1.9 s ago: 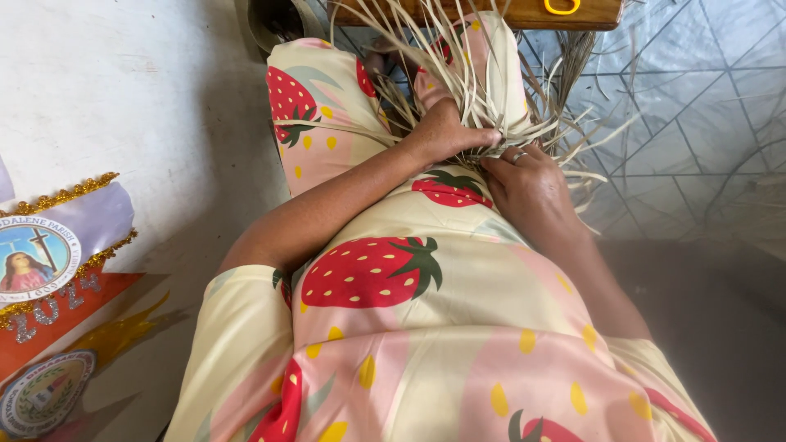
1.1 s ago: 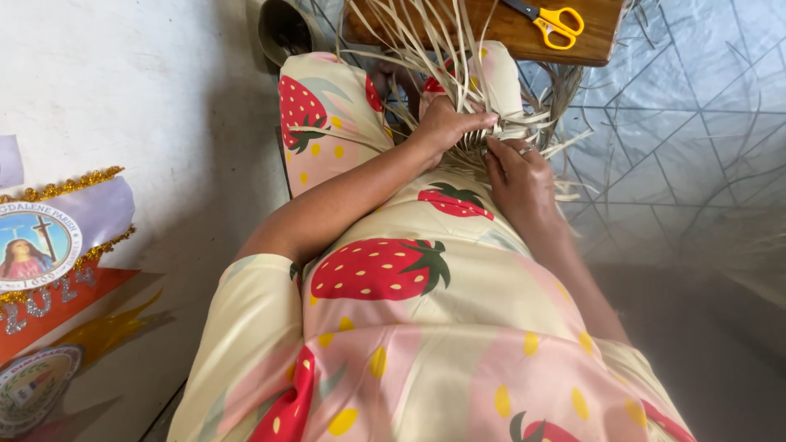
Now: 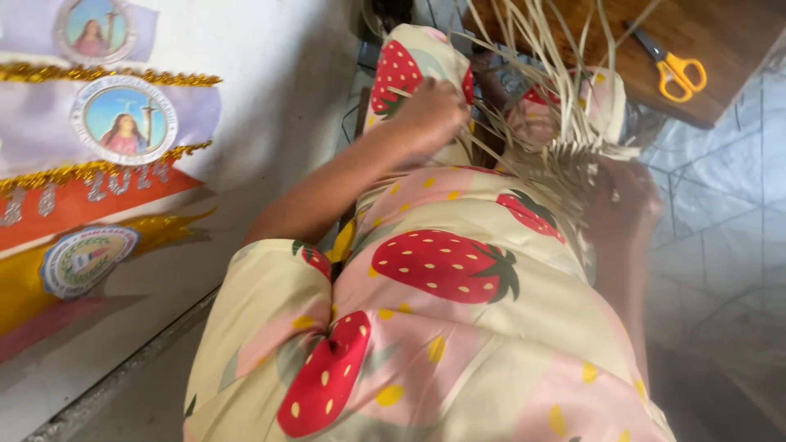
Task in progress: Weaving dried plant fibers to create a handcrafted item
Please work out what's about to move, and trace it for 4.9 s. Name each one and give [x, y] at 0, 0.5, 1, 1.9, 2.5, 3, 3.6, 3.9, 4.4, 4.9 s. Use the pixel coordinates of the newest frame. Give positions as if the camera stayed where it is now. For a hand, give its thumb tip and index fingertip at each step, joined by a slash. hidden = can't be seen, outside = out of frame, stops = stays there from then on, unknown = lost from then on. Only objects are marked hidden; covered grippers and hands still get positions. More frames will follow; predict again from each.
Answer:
woven dried palm fiber piece with loose strands: [567, 157] [542, 147] [569, 148] [574, 150] [585, 155] [587, 155] [573, 161] [583, 162] [577, 158] [574, 162]
left hand: [460, 127]/[462, 123] [489, 162]/[484, 161] [388, 36]/[384, 33] [357, 48]/[378, 42] [574, 160]/[558, 128] [591, 147]/[555, 144] [563, 147]/[535, 141] [574, 154]/[583, 143] [576, 153]/[568, 145] [565, 149]/[564, 149]
right hand: [605, 177]/[602, 161] [543, 198]/[543, 181] [625, 175]/[626, 159] [620, 156]/[624, 142] [612, 156]/[616, 150] [606, 154]/[611, 149] [697, 169]/[704, 163] outside [586, 154]/[594, 144] [593, 161]/[599, 163]

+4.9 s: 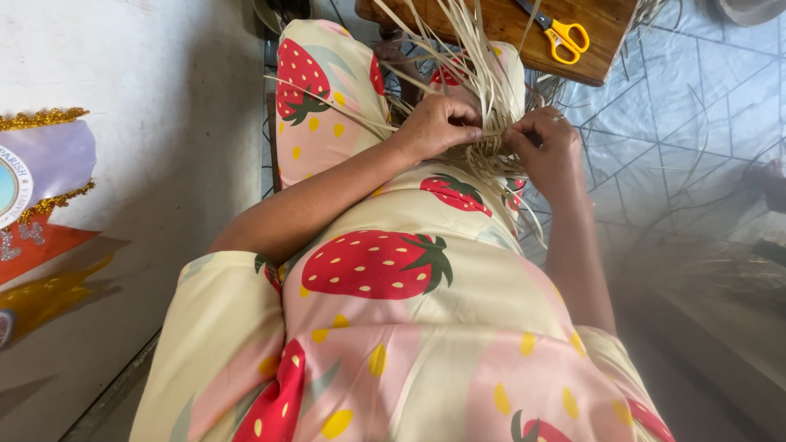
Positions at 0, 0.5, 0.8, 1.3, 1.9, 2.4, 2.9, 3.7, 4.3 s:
right hand: [508, 136]/[513, 137] [504, 134]/[512, 120] [492, 135]/[503, 104] [486, 131]/[494, 123] [490, 123]/[493, 119] [485, 135]/[491, 131] [487, 135]/[493, 130] [493, 121]/[502, 117] [494, 133]/[503, 130]

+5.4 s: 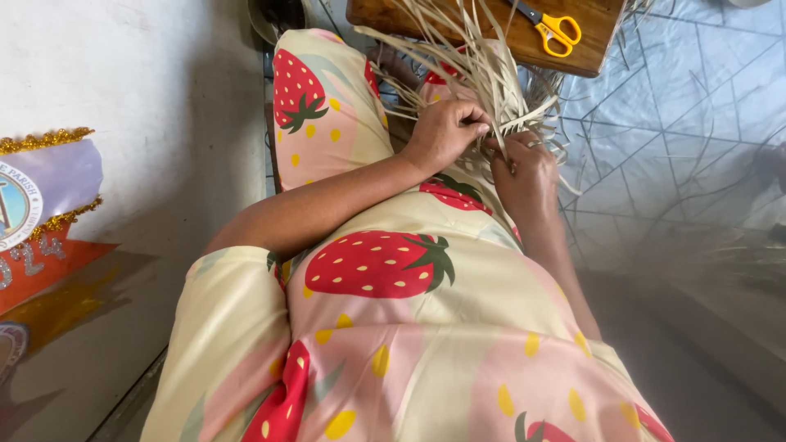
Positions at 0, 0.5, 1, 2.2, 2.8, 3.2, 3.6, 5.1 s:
woven dried palm fiber piece with loose strands: [501, 125] [499, 125] [496, 130] stops
left hand: [487, 129]/[489, 124] [488, 132]/[493, 129] [484, 147]/[476, 142] [484, 151]/[484, 144] [475, 151]/[475, 145] [480, 148]/[474, 141] [482, 151]/[476, 145] [485, 132]/[483, 133]
right hand: [495, 157]/[493, 151] [486, 155]/[490, 149] [511, 131]/[517, 119] [502, 142]/[501, 133] [496, 130]/[497, 120] [502, 128]/[502, 121] [497, 131]/[501, 125] [500, 138]/[506, 129]

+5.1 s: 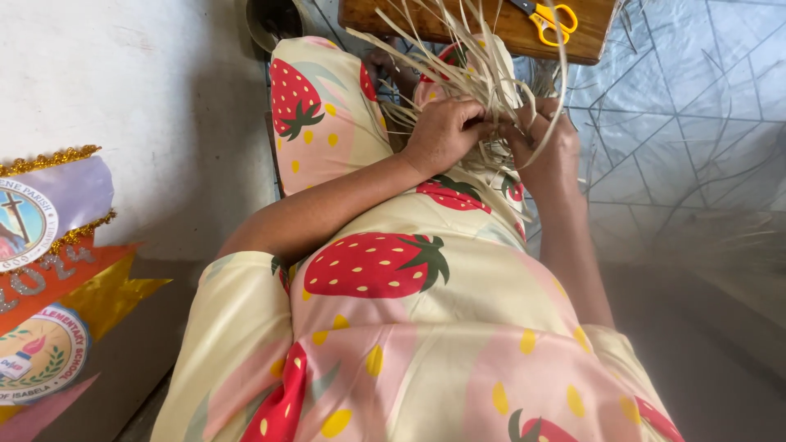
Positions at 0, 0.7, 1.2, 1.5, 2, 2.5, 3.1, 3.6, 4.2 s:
woven dried palm fiber piece with loose strands: [495, 125] [504, 120] [506, 120] [507, 125] [508, 122] [517, 132] [512, 126] [511, 131] [512, 137]
left hand: [488, 124]/[486, 126] [491, 115]/[486, 117] [489, 125]/[483, 129] [497, 133]/[493, 132] [495, 125]/[486, 122] [499, 133]/[494, 129] [502, 142]/[488, 138] [507, 150]/[500, 146] [502, 149]/[505, 145]
right hand: [505, 129]/[510, 120] [498, 148]/[508, 146] [499, 145]/[508, 146] [505, 142]/[500, 146] [493, 153]/[497, 148] [674, 169]/[613, 124] [529, 121]/[537, 118] [517, 144]/[521, 133] [526, 130]/[535, 126]

